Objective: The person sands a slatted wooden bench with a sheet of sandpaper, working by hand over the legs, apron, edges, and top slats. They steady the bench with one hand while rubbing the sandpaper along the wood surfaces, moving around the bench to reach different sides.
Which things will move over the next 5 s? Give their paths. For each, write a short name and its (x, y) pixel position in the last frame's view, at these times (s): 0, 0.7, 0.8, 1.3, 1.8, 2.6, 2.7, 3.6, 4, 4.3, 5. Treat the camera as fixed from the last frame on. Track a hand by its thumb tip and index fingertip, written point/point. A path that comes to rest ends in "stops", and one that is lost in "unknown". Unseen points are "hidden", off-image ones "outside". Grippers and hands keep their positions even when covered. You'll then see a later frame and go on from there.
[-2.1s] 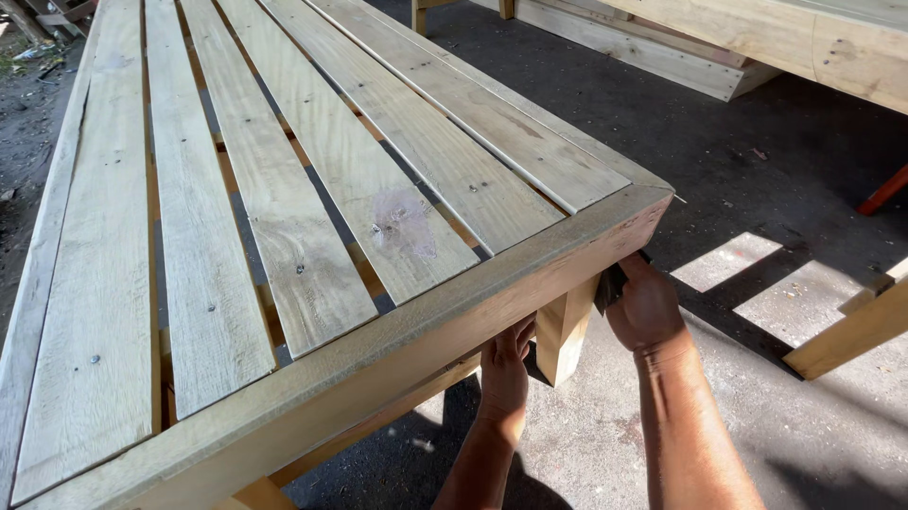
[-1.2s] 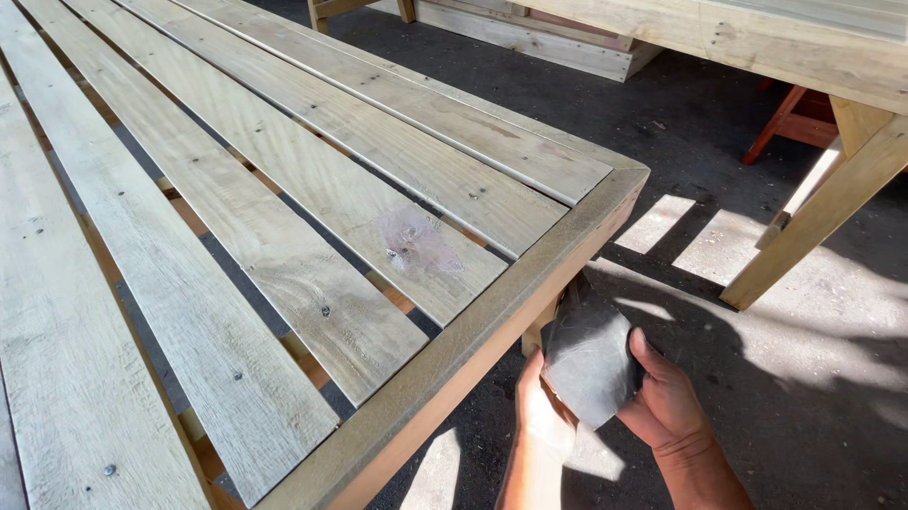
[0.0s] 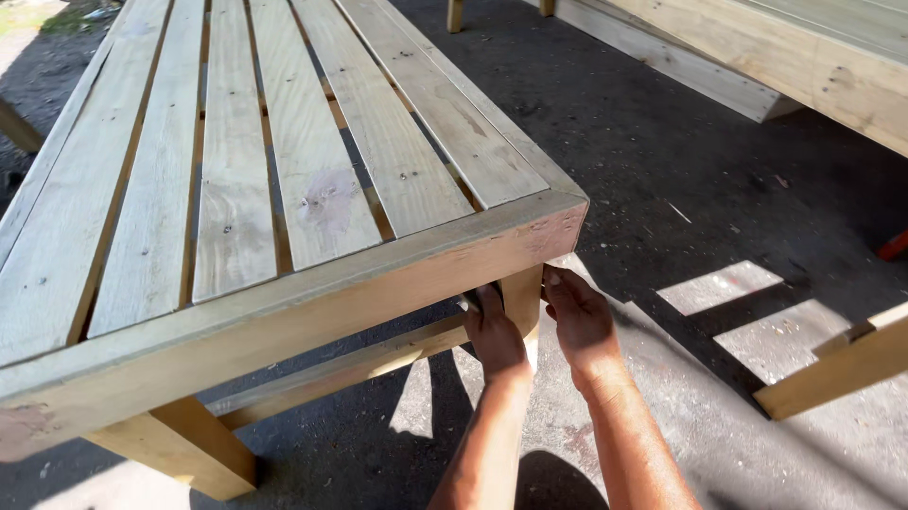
dark gray sandpaper sheet: (480, 297) (453, 301) (447, 301) (472, 320) (476, 321) (486, 356) (480, 336) (473, 365) (466, 364) (466, 363) (478, 370)
left hand: (481, 286)/(500, 277) (450, 257)/(466, 249) (459, 290)/(467, 277) (487, 321)/(490, 297) (493, 324)/(481, 304) (499, 352)/(502, 339) (512, 347)/(490, 333) (476, 357)/(494, 345) (469, 353)/(481, 340) (474, 353)/(498, 346) (483, 368)/(503, 358)
right hand: (550, 285)/(536, 272) (533, 284)/(516, 269) (529, 284)/(512, 270) (535, 294)/(517, 272) (572, 280)/(537, 286) (554, 299)/(538, 325) (566, 295)/(548, 321) (529, 367)/(519, 384) (532, 355)/(519, 374) (523, 344)/(510, 356) (542, 344)/(526, 357)

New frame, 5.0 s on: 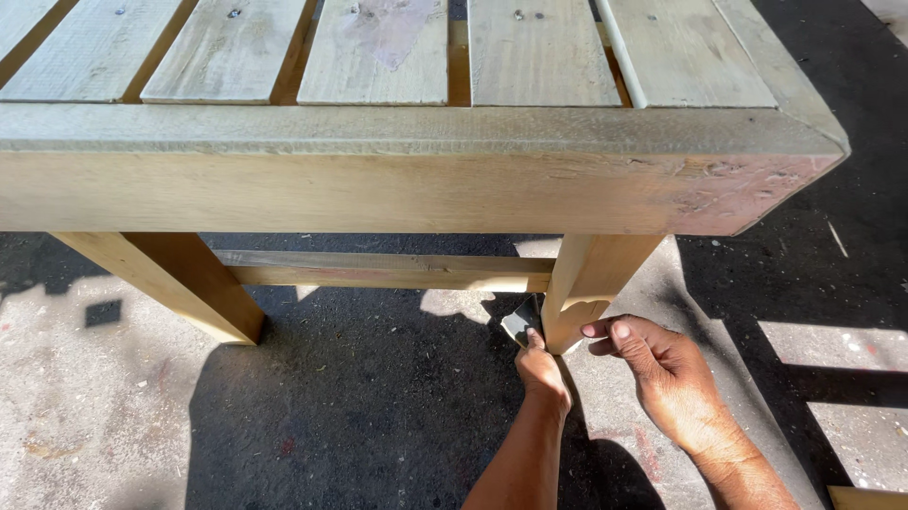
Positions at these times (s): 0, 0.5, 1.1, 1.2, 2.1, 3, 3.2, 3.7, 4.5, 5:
dark gray sandpaper sheet: (522, 322) (530, 307) (520, 315) (523, 313) (528, 305) (524, 239) (536, 250) (443, 245) (270, 231) (202, 231)
left hand: (529, 322)/(554, 320) (536, 303)/(554, 307) (526, 302)/(549, 302) (530, 311)/(546, 324) (540, 302)/(549, 290) (536, 252)/(545, 244) (556, 255)/(578, 246) (393, 251)/(443, 203) (221, 222)/(274, 181) (146, 230)/(227, 199)
right hand: (615, 329)/(586, 333) (602, 329)/(575, 334) (619, 328)/(588, 335) (615, 327)/(586, 332) (645, 274)/(607, 281) (676, 237)/(632, 257) (697, 226)/(650, 244) (754, 218)/(694, 235) (619, 233)/(586, 272) (611, 230)/(576, 267)

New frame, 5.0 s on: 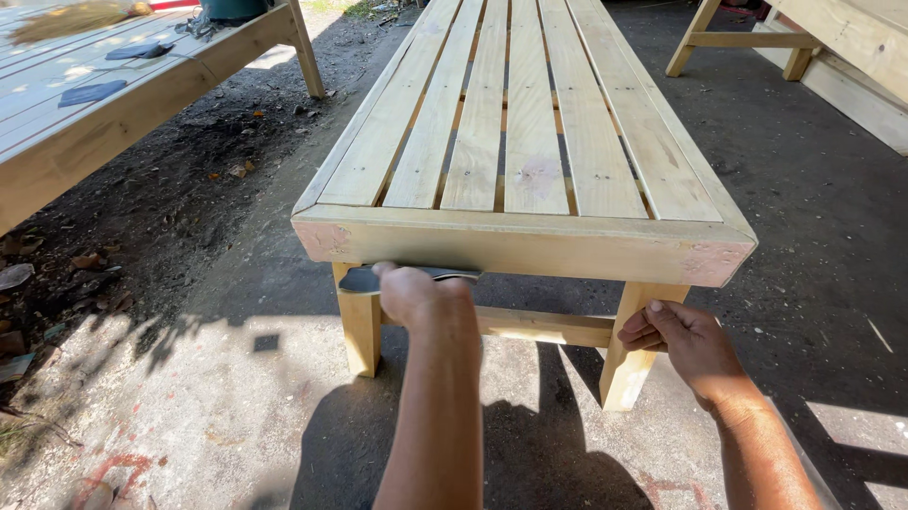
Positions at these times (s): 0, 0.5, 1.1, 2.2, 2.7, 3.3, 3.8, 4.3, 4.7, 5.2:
dark gray sandpaper sheet: (404, 278) (289, 260) (524, 293) (418, 301) (563, 338) (549, 332) (525, 329) (494, 334) (476, 330) (506, 339)
left hand: (384, 274)/(416, 262) (276, 245)/(318, 233) (487, 289)/(510, 268) (395, 306)/(413, 300) (588, 354)/(594, 324) (577, 359)/(575, 328) (556, 356)/(547, 315) (513, 348)/(511, 316) (474, 326)/(473, 325) (480, 329)/(497, 329)
right hand: (653, 301)/(628, 328) (650, 307)/(625, 333) (749, 310)/(713, 329) (689, 302)/(659, 324) (637, 325)/(617, 346) (564, 355)/(559, 374) (563, 345)/(557, 371) (563, 345)/(557, 370) (571, 346)/(566, 370) (580, 338)/(567, 361)

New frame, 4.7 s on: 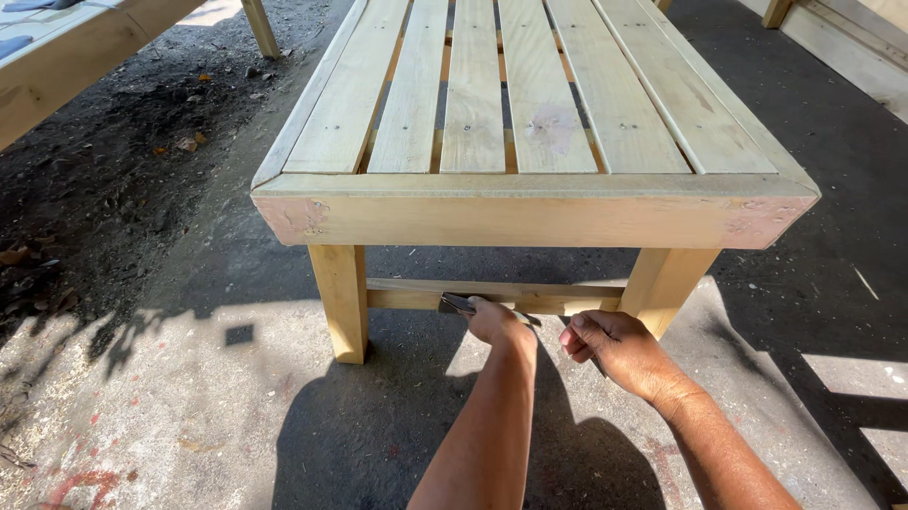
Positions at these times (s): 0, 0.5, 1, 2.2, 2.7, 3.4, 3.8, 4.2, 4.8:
dark gray sandpaper sheet: (468, 305) (501, 312) (498, 318) (455, 267) (513, 267) (411, 263) (439, 264) (388, 256) (471, 273)
left hand: (467, 300)/(464, 299) (473, 304)/(490, 302) (470, 307)/(488, 307) (437, 265)/(461, 237) (472, 269)/(492, 245) (377, 254)/(403, 225) (399, 263)/(419, 236) (367, 249)/(389, 228) (442, 290)/(461, 263)
right hand: (576, 317)/(570, 342) (586, 308)/(571, 333) (631, 297)/(611, 319) (647, 300)/(621, 323) (633, 302)/(609, 323) (630, 298)/(607, 323) (618, 298)/(597, 320) (625, 298)/(601, 322) (679, 283)/(645, 308)

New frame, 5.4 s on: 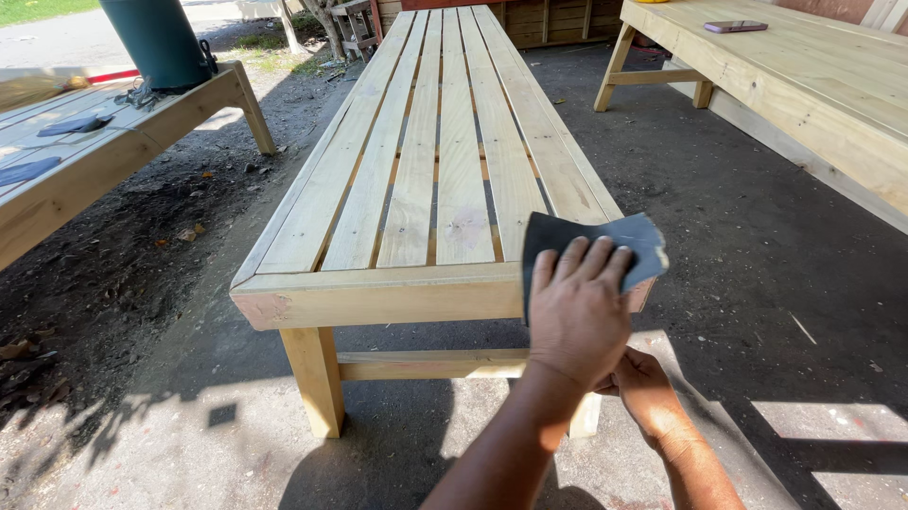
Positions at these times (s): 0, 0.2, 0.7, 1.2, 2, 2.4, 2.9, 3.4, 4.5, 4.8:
dark gray sandpaper sheet: (589, 258) (351, 259) (565, 249) (640, 249) (383, 274) (412, 227) (416, 215) (413, 238) (397, 260) (417, 191)
left hand: (610, 292)/(611, 258) (391, 262)/(390, 252) (601, 264)/(595, 244) (671, 282)/(671, 251) (412, 287)/(406, 266) (453, 236)/(441, 214) (450, 215)/(450, 212) (453, 251)/(446, 221) (440, 250)/(437, 235) (448, 176)/(450, 179)
right hand: (608, 349)/(592, 366) (606, 347)/(582, 371) (617, 322)/(585, 336) (736, 310)/(683, 320) (539, 257)/(558, 224) (536, 264)/(560, 236) (543, 261)/(563, 233) (526, 246)/(556, 213) (498, 217)/(512, 194) (513, 206)/(521, 187)

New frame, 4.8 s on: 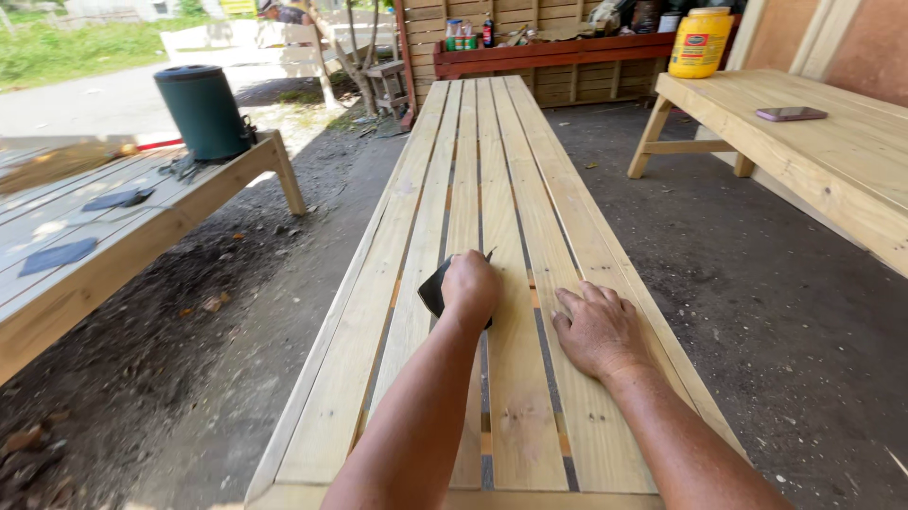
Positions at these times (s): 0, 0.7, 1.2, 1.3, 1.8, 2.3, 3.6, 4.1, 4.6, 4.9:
dark gray sandpaper sheet: (453, 289) (456, 280) (445, 415) (478, 405) (495, 378) (497, 337) (491, 339) (431, 319) (388, 325) (369, 398)
left hand: (486, 275)/(487, 276) (493, 271)/(490, 271) (492, 402)/(489, 383) (521, 395)/(516, 381) (532, 374)/(534, 369) (534, 326)/(533, 325) (526, 334)/(530, 332) (470, 313)/(475, 308) (421, 319)/(428, 310) (411, 396)/(412, 397)
right hand: (556, 315)/(563, 290) (564, 318)/(566, 297) (558, 313)/(556, 293) (559, 309)/(555, 292) (554, 297)/(550, 296) (563, 303)/(549, 295) (568, 305)/(549, 295) (564, 298)/(547, 298) (565, 301)/(549, 300) (530, 315)/(529, 294)

